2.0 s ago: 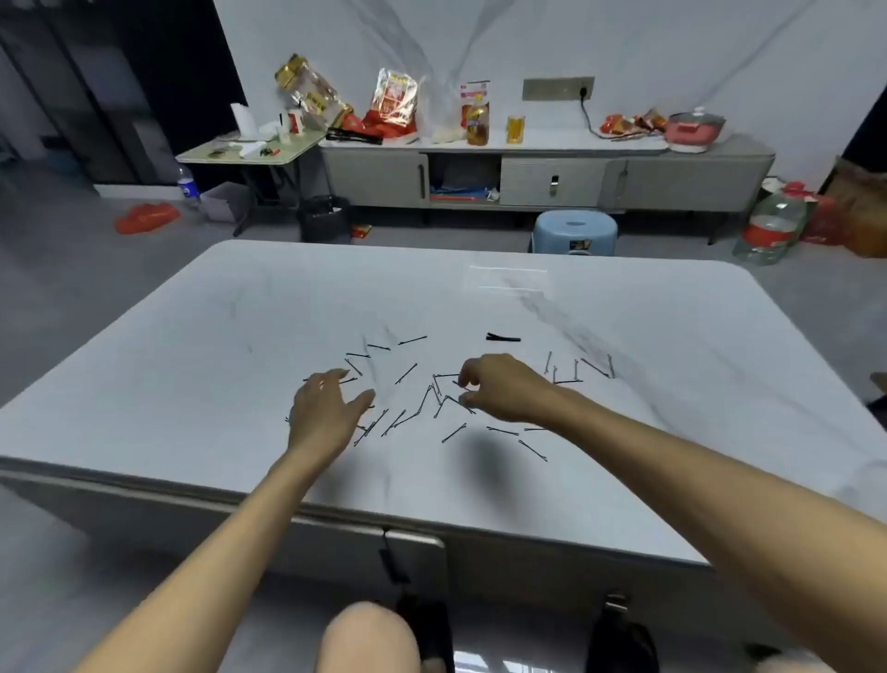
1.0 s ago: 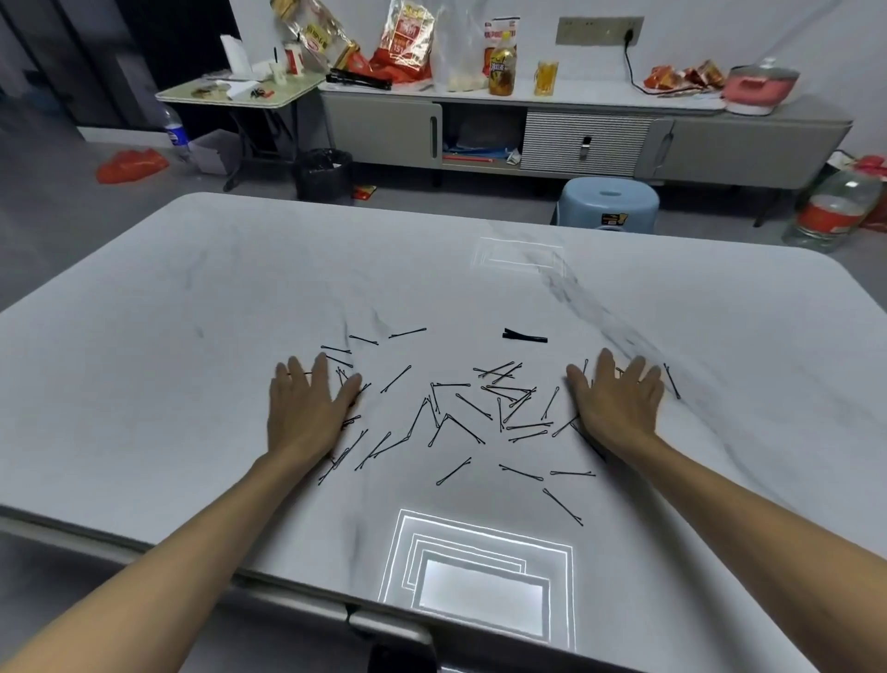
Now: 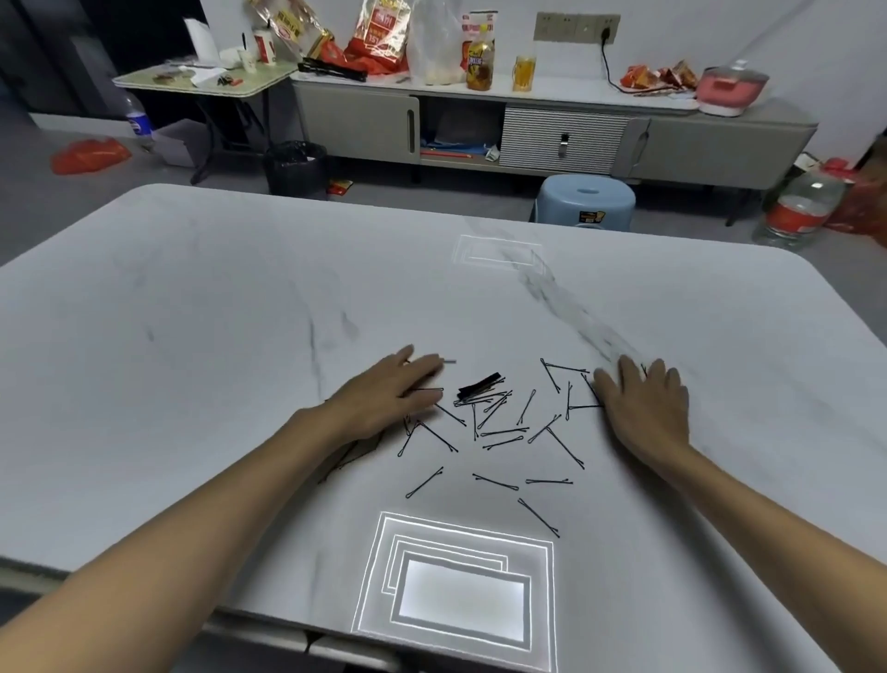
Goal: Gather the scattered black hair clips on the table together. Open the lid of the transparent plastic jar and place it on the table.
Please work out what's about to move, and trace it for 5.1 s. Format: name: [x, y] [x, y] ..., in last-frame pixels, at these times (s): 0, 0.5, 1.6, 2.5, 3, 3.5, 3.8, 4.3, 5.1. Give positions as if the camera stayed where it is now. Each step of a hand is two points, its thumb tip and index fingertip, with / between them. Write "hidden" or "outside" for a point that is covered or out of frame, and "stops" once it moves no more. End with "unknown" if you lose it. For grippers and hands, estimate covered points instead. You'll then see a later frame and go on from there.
black bobby pins: [478, 423] [439, 418] [475, 439] stops
transparent plastic jar: hidden hidden hidden outside outside outside [838, 543] [720, 484] [679, 497]
round transparent jar lid: hidden hidden hidden outside outside outside [858, 522] [733, 466] [698, 490]
left hand: [439, 390]/[445, 363] [363, 411]/[343, 375] [446, 500]/[417, 420] [563, 474]/[541, 418] [877, 617]/[815, 529] [873, 637]/[810, 502] [780, 590]/[705, 439] [695, 529]/[653, 414] [648, 535]/[635, 417]
right hand: [605, 374]/[623, 374] [502, 396]/[501, 375] [532, 470]/[538, 409] [632, 459]/[616, 430] outside outside [755, 493]/[729, 456] [673, 472]/[663, 390] [647, 503]/[647, 420]

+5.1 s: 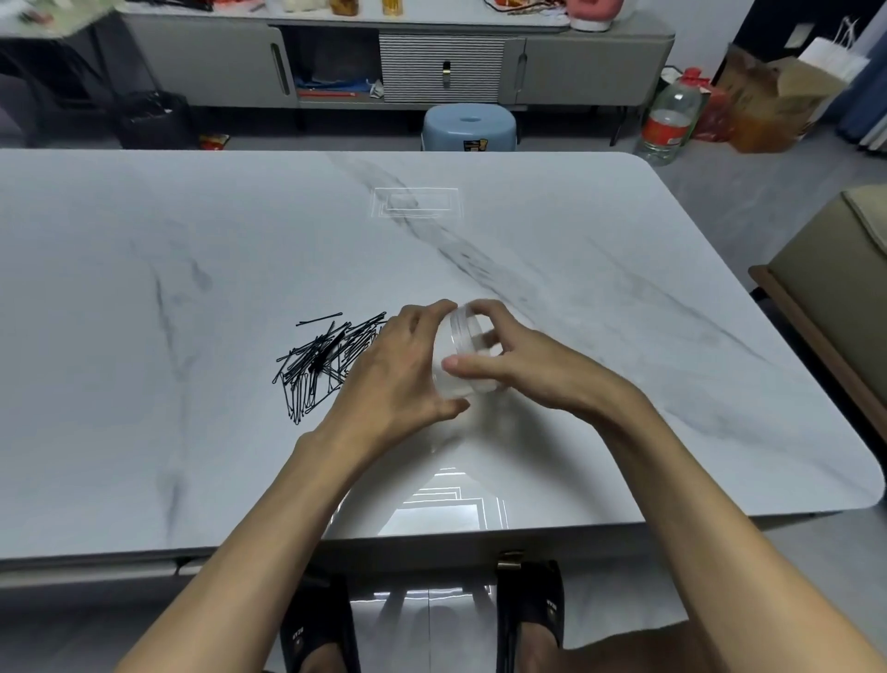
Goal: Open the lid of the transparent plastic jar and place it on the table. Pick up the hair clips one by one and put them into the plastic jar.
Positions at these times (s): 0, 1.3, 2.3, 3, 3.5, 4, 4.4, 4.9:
transparent plastic jar: [452, 354] [467, 353] [238, 316] [298, 329] [281, 322] [292, 325] [292, 325] [300, 325]
round transparent jar lid: [474, 347] [588, 356] [602, 392] stops
left hand: [467, 402]/[450, 306] [481, 398]/[451, 302] [299, 339]/[230, 283] [346, 376]/[301, 293] [331, 361]/[278, 288] [340, 365]/[290, 289] [341, 365]/[291, 290] [347, 370]/[302, 291]
right hand: [446, 370]/[457, 305] [556, 349]/[560, 327] [380, 375]/[382, 375] [353, 312]/[345, 305] [385, 374]/[375, 357] [406, 372]/[394, 373] [421, 345]/[411, 351] [395, 311]/[389, 308]

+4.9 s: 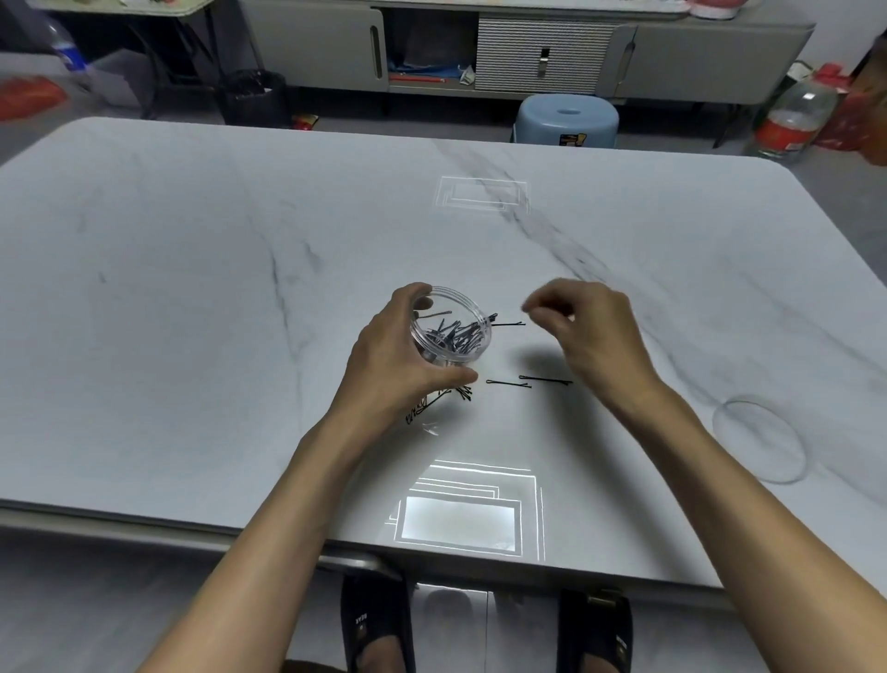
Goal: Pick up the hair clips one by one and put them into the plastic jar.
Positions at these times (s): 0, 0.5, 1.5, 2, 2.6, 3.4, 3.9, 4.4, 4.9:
transparent plastic jar: [449, 329] [441, 322] [441, 322] [446, 323] [460, 337] [404, 307] [448, 335] [412, 311] [417, 313]
left hand: [476, 378]/[434, 288] [468, 363]/[418, 282] [469, 364]/[420, 281] [472, 367]/[425, 283] [483, 389]/[450, 298] [438, 345]/[381, 269] [471, 383]/[434, 291] [446, 348]/[392, 276] [449, 349]/[395, 275]
right hand: [527, 319]/[522, 316] [533, 371]/[526, 377] [550, 383]/[524, 372] [568, 391]/[545, 382] [472, 316]/[465, 309] [523, 340]/[511, 340] [459, 321]/[452, 313] [559, 415]/[550, 410] [472, 380]/[470, 365]

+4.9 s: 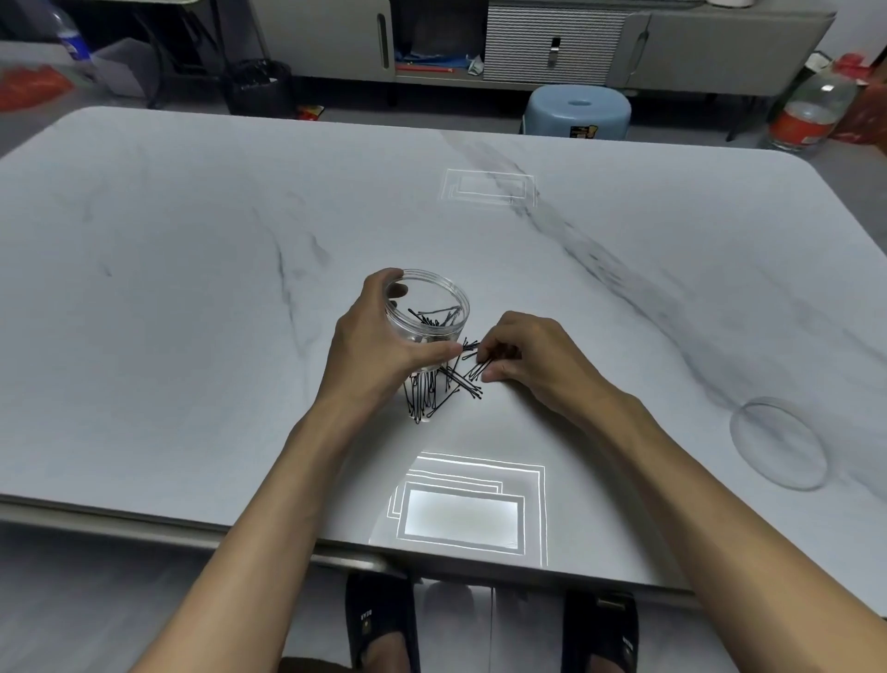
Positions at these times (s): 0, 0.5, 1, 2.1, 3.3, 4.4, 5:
large black hair clip: hidden hidden hidden [474, 346] [477, 353] [473, 362] [491, 271]
transparent plastic jar: [427, 311] [429, 312] [461, 334] [415, 304] [426, 312] [407, 306] [416, 315]
left hand: [461, 348]/[405, 271] [463, 350]/[409, 274] [487, 380]/[448, 288] [445, 341]/[389, 266] [456, 357]/[404, 274] [439, 350]/[385, 270] [448, 361]/[398, 277]
right hand: [482, 380]/[480, 364] [494, 361]/[511, 366] [463, 311]/[459, 306] [516, 343]/[522, 348] [523, 352]/[513, 355] [473, 371]/[469, 360] [495, 284]/[489, 283]

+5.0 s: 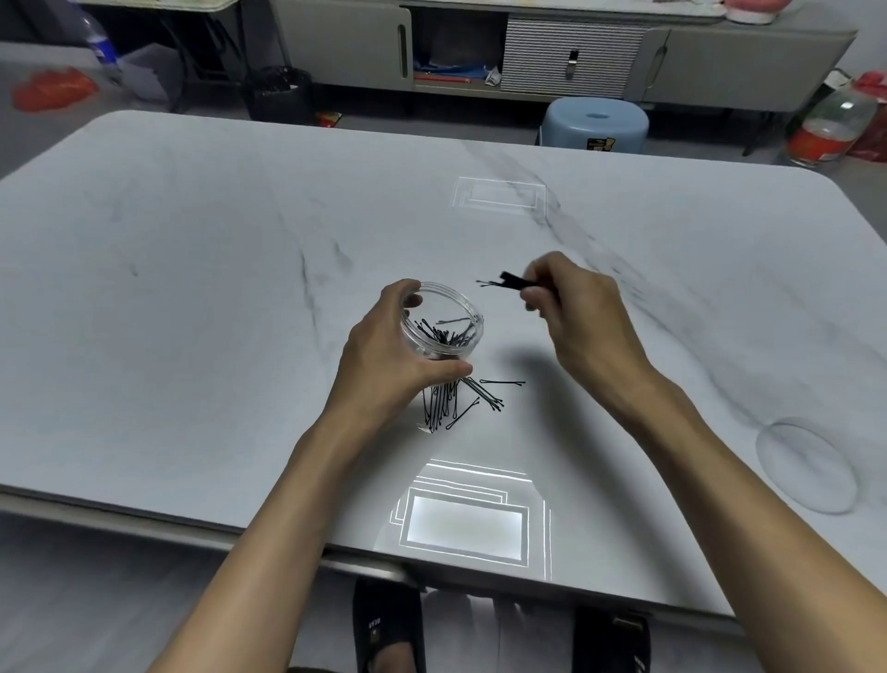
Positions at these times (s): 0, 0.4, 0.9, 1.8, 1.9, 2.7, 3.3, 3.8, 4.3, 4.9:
large black hair clip: [518, 282] [442, 325] [429, 317] [422, 313] [402, 305] [412, 312] [456, 336] [436, 322] [446, 328] [397, 301]
transparent plastic jar: [442, 323] [438, 320] [425, 312] [415, 310] [394, 303] [404, 309] [446, 330] [428, 318] [439, 324] [389, 301]
left hand: [473, 370]/[424, 285] [466, 363]/[414, 280] [456, 351]/[400, 276] [447, 350]/[388, 273] [432, 338]/[368, 267] [439, 346]/[380, 273] [475, 384]/[433, 291] [460, 363]/[408, 282] [466, 371]/[420, 285] [427, 334]/[361, 266]
right hand: [522, 295]/[517, 293] [496, 327]/[499, 320] [527, 376]/[513, 377] [478, 352]/[467, 336] [463, 406]/[445, 384] [493, 386]/[477, 384] [474, 309]/[465, 294] [505, 395]/[505, 383] [510, 306]/[505, 310] [435, 389]/[469, 390]

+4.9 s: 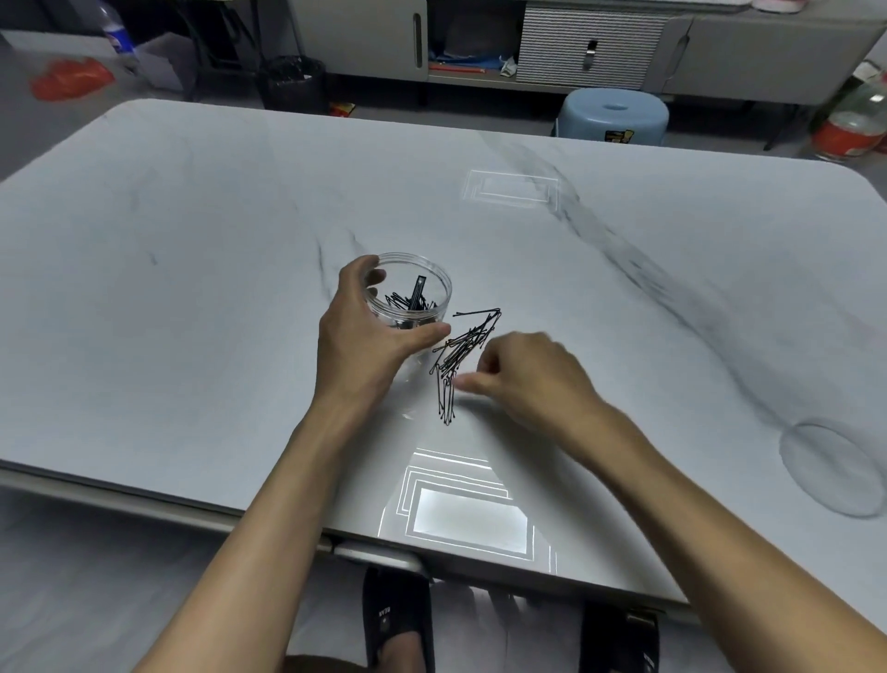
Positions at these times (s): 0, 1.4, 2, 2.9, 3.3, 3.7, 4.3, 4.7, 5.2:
transparent plastic jar: [409, 293] [457, 321] [414, 300] [437, 311] [405, 293] [409, 288] [423, 297] [412, 291] [420, 296]
left hand: [447, 327]/[382, 256] [485, 374]/[445, 280] [450, 337]/[391, 263] [465, 357]/[419, 272] [441, 330]/[379, 255] [443, 325]/[381, 251] [458, 340]/[402, 259] stops
right hand: [453, 382]/[487, 384] [478, 318]/[466, 316] [458, 378]/[508, 384] [452, 306]/[445, 300] [490, 314]/[483, 300] [514, 324]/[496, 327] [479, 262]/[466, 258] [505, 324]/[500, 307] [521, 356]/[509, 359]

